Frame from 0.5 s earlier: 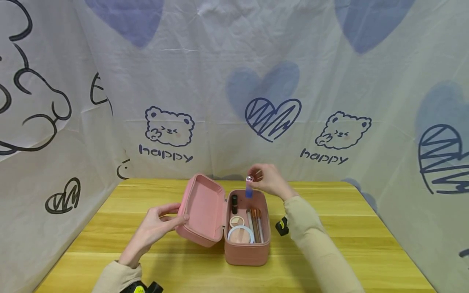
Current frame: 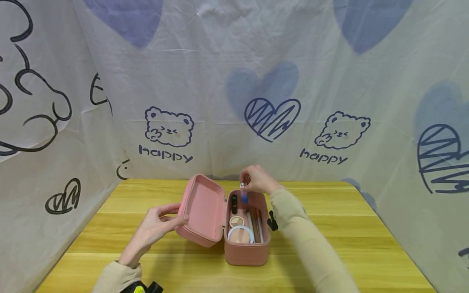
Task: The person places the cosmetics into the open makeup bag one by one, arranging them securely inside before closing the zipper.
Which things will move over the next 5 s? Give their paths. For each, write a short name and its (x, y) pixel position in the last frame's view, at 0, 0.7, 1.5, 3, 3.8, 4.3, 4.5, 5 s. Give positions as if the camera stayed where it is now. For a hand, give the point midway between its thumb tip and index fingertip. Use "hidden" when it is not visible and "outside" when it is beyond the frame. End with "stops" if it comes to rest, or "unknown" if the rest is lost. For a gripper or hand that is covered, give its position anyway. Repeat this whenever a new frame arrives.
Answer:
small pink and blue cosmetic bottle: (244, 194) (242, 200) (242, 205) stops
right hand: (240, 185) (241, 191) (240, 191) (238, 190) (242, 190) (248, 195) (254, 198) (263, 214)

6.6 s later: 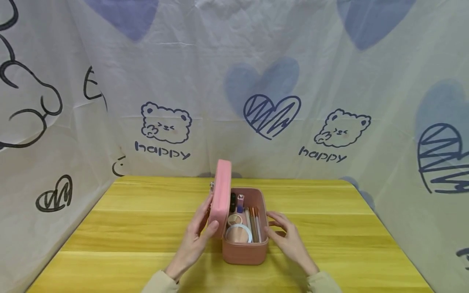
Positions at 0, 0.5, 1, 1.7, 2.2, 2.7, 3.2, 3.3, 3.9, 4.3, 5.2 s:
left hand: (213, 204) (214, 210) (228, 217) (227, 220) (228, 220) (223, 221) (221, 221) (221, 222) (218, 228) (216, 238) (231, 250)
right hand: (262, 215) (262, 215) (264, 216) (263, 214) (254, 218) (253, 220) stops

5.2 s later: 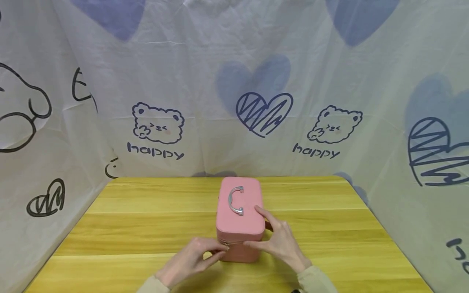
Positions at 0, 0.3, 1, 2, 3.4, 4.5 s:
left hand: (225, 249) (232, 249) (238, 249) (225, 245) (223, 212) (222, 210)
right hand: (247, 221) (248, 221) (248, 221) (248, 221) (254, 226) (238, 250)

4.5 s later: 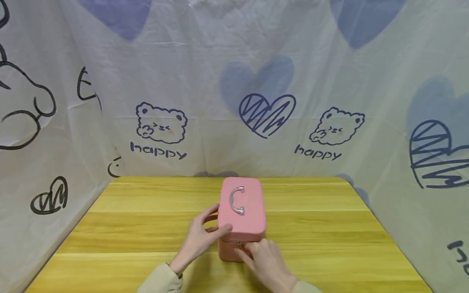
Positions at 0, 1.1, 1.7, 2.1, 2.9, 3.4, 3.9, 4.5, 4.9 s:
left hand: (225, 209) (224, 210) (224, 211) (224, 212) (224, 211) (220, 209) (210, 204) (211, 209) (211, 209)
right hand: (241, 249) (245, 250) (261, 251) (266, 247) (269, 237) (262, 238) (247, 244) (238, 249) (234, 249)

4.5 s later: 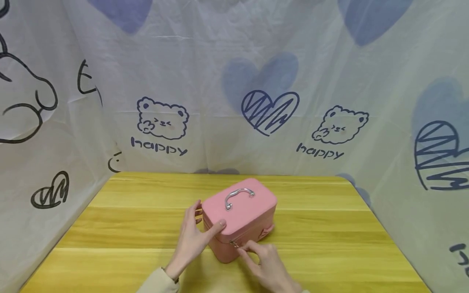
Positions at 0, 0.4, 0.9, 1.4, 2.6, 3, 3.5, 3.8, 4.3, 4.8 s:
right hand: (238, 247) (235, 247) (240, 244) (251, 240) (275, 236) (282, 235) (280, 234) (278, 234) (266, 238) (253, 240)

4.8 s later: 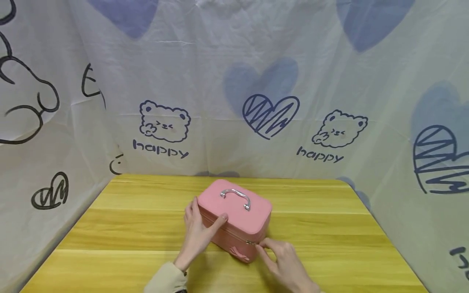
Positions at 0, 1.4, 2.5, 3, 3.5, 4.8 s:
pink makeup case with silver handle: (235, 219) (234, 212) (237, 212) (240, 212) (242, 212) (238, 211)
left hand: (209, 202) (215, 197) (216, 195) (217, 195) (221, 193) (224, 201)
right hand: (254, 243) (252, 238) (260, 236) (264, 234) (270, 230) (251, 235)

